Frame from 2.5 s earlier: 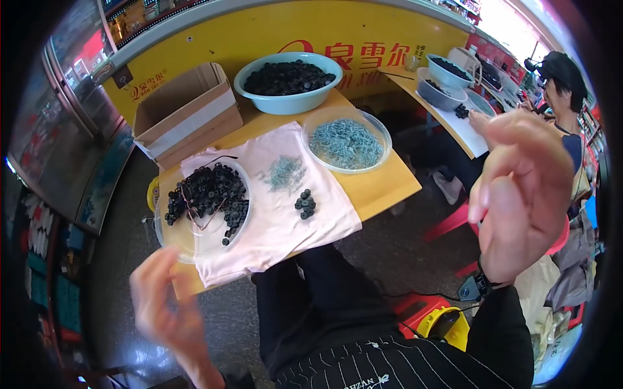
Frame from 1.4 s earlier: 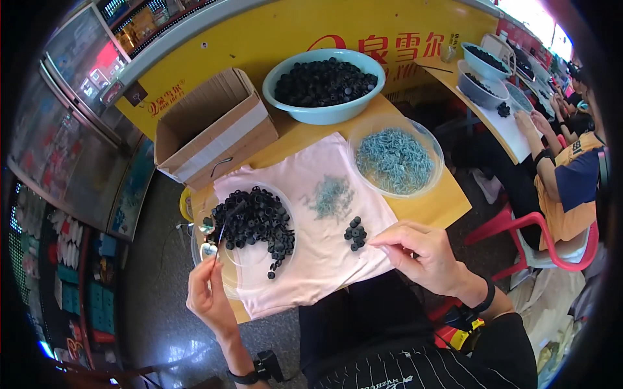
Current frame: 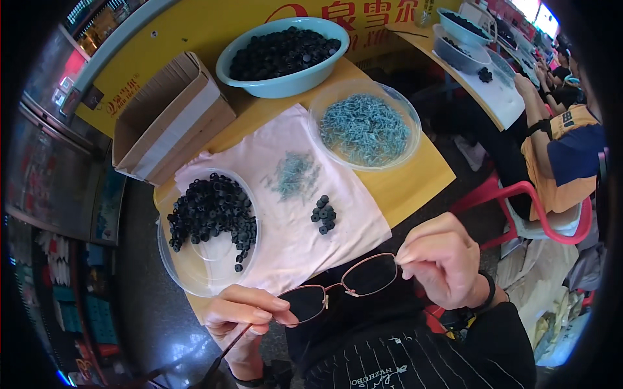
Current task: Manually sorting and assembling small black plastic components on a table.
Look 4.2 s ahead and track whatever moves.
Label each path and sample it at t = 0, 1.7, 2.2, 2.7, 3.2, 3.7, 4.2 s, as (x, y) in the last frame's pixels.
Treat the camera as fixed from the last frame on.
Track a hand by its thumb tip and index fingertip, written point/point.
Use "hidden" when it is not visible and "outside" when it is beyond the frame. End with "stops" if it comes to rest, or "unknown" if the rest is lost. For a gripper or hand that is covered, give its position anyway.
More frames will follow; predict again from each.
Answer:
left hand: (257, 332)/(262, 313) outside unknown

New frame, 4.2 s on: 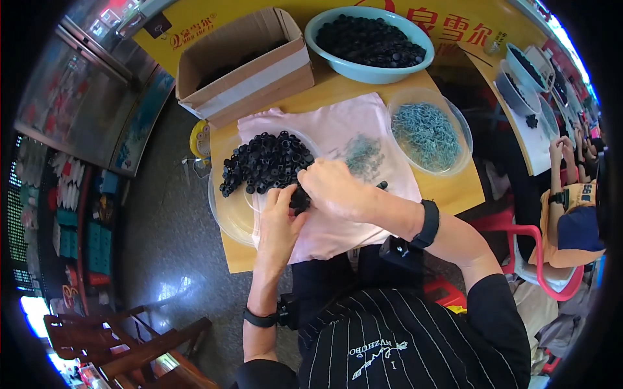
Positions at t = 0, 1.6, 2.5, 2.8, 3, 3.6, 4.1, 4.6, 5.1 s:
handful of small black plastic parts: (300, 198) (349, 211) stops
left hand: (306, 214)/(297, 187) (347, 229)/(346, 203) (259, 196)/(245, 168) (244, 178)/(238, 155) (241, 167)/(243, 150) (270, 180)/(279, 166) (278, 191)/(283, 175) (272, 184)/(271, 168) (272, 181)/(271, 173)
right hand: (312, 194)/(309, 183) (360, 218)/(357, 202) (306, 186)/(299, 168) (301, 170)/(295, 156) (292, 170)/(283, 143) (304, 190)/(292, 172) (309, 198)/(296, 180) (324, 192)/(315, 177) (369, 218)/(364, 208)

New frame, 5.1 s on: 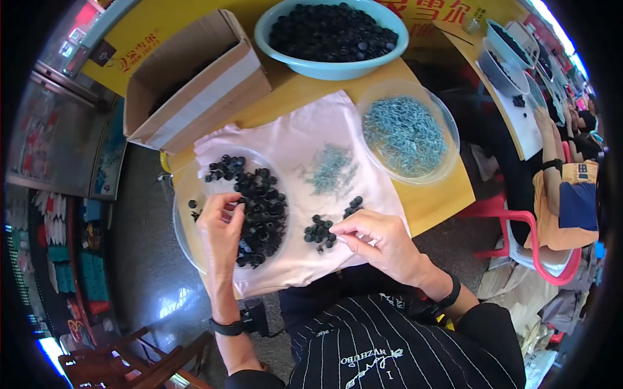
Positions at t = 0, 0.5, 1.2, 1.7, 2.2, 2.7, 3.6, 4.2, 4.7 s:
small black plastic insert: hidden hidden hidden (363, 224) (375, 213) (375, 217) (386, 207) (354, 211) (350, 227)
left hand: (240, 206)/(238, 197) (239, 211)/(233, 203) (337, 244)/(339, 228) (358, 236)/(361, 214) (340, 201)/(335, 197) (339, 199)/(333, 198) (334, 195)/(331, 193) (344, 225)/(339, 223) (343, 238)/(343, 233)
right hand: (345, 240)/(338, 231) (368, 237)/(365, 226) (366, 235)/(362, 214) (371, 230)/(367, 218) (379, 222)/(381, 210) (380, 225)/(380, 214) (398, 208)/(383, 200) (366, 209)/(350, 206) (360, 229)/(348, 221)

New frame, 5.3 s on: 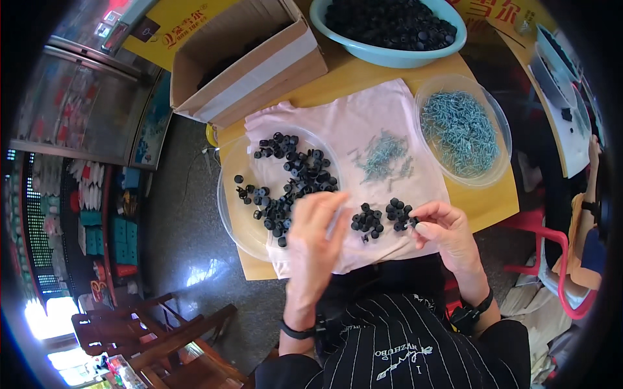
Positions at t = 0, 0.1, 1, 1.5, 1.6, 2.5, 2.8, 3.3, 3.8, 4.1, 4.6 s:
small black plastic insert: (414, 221) (430, 206) (366, 243) (386, 245) (388, 240) (388, 224) (385, 226) (381, 226) (383, 226) (384, 224) (389, 220)
round black plastic cap: hidden hidden (346, 219) (362, 230) (364, 231) (366, 227) (366, 227) (377, 226) (379, 226) (382, 226) (387, 221)
left hand: (349, 214)/(344, 196) (324, 201)/(318, 183) (348, 227)/(337, 213) (357, 241)/(353, 222) (359, 241)/(356, 222) (360, 235)/(361, 217) (360, 236)/(358, 216) (372, 236)/(365, 218) (373, 238)/(367, 222) (376, 237)/(371, 226) (383, 233)/(378, 223)
right hand: (418, 227)/(412, 216) (435, 212)/(430, 200) (372, 254)/(366, 240) (393, 253)/(384, 238) (397, 246)/(385, 230) (396, 229)/(394, 211) (391, 236)/(392, 220) (394, 234)/(394, 216) (399, 236)/(394, 219) (399, 232)/(395, 217) (395, 234)/(398, 212)

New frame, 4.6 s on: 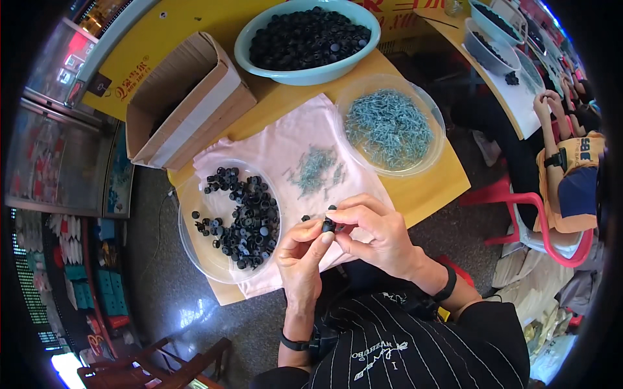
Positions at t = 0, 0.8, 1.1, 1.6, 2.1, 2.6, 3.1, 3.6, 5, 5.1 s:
small black plastic insert: (330, 225) (323, 174) hidden hidden hidden hidden hidden hidden hidden hidden
round black plastic cap: (328, 226) (323, 174) hidden hidden hidden hidden hidden hidden hidden hidden
small black plastic insert: hidden hidden hidden hidden (339, 214) (373, 206) (360, 221) (363, 218) (357, 214) (354, 218)
left hand: (329, 238)/(321, 229) (303, 221)/(296, 205) (247, 215)/(237, 210) (250, 212)/(239, 198) (339, 224)/(326, 195) (354, 218)/(354, 202) (354, 225)/(353, 220) (341, 212)/(341, 207) (333, 225)/(330, 215) (335, 226)/(330, 219)
right hand: (338, 237)/(333, 215) (335, 178)/(331, 162) (326, 33)/(330, 15) (308, 198)/(298, 182) (345, 222)/(341, 210) (377, 217)/(376, 200) (367, 229)/(362, 213) (370, 227)/(368, 213) (369, 214)/(356, 208) (366, 217)/(353, 211)

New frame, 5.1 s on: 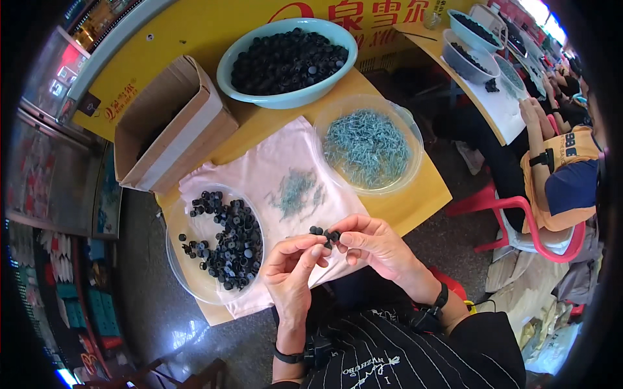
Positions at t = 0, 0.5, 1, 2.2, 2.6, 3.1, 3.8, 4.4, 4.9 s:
small black plastic insert: (335, 236) (331, 241) (333, 245) (352, 248) (338, 252) (332, 253) stops
round black plastic cap: hidden hidden hidden (334, 253) (327, 258) (323, 257) stops
left hand: (315, 246)/(311, 239) (321, 251)/(318, 244) (324, 256)/(320, 246) (335, 264)/(327, 245) (325, 268)/(318, 252) (323, 266)/(315, 251) (324, 266)/(316, 251) (311, 261)/(309, 247) (318, 263)/(310, 248)
right hand: (346, 235)/(334, 230) (345, 239)/(328, 234) (345, 245)/(332, 239) (360, 252)/(353, 240) (352, 253)/(338, 242) (342, 258)/(333, 245) stops

